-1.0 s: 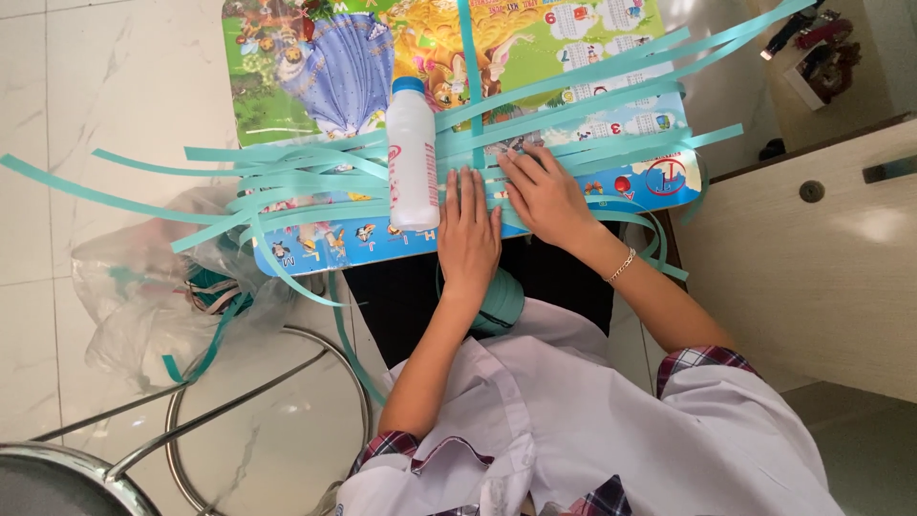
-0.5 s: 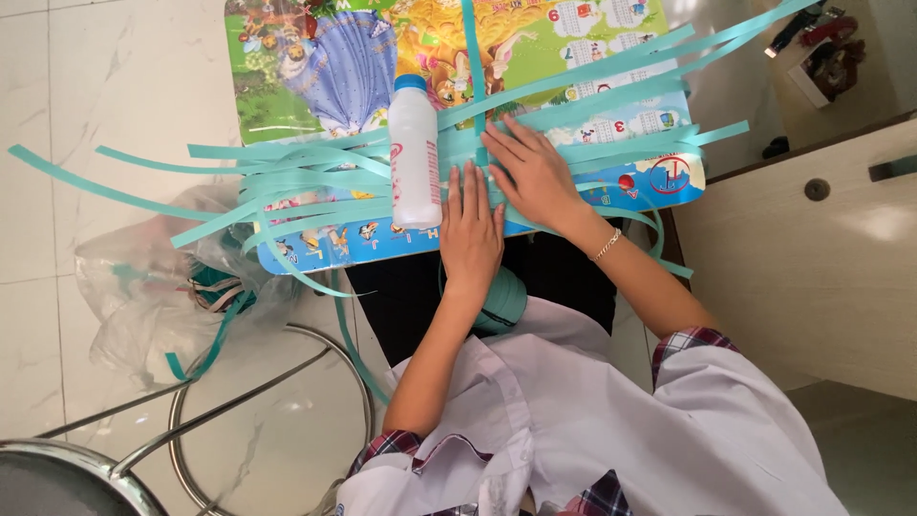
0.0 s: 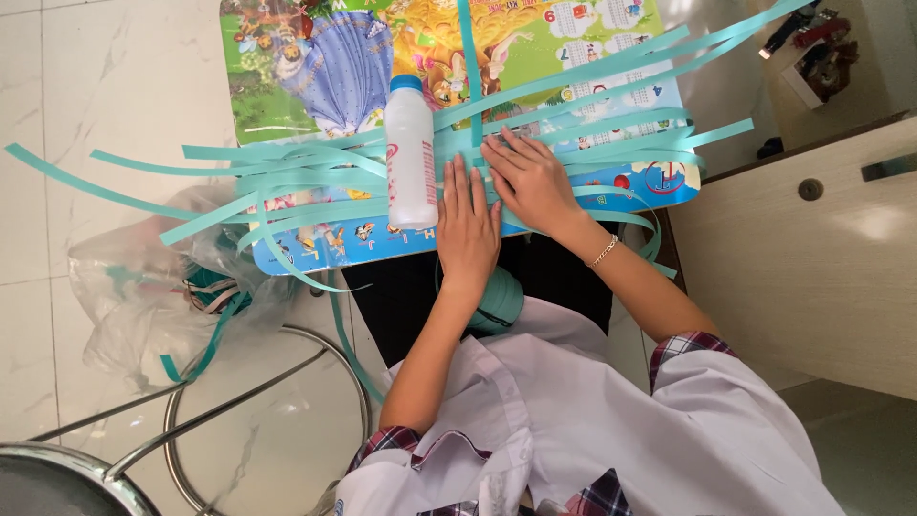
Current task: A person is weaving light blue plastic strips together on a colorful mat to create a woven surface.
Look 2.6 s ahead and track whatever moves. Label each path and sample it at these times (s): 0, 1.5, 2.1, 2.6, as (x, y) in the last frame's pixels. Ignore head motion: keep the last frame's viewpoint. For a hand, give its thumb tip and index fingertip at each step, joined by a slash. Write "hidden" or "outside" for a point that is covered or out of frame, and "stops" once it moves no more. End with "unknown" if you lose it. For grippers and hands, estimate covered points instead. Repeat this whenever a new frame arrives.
left hand: (499, 200)/(473, 169) (497, 199)/(474, 170) (492, 201)/(472, 171) (482, 216)/(472, 195)
right hand: (491, 170)/(479, 148) (496, 147)/(479, 128) (493, 151)/(483, 134) (493, 156)/(483, 145)

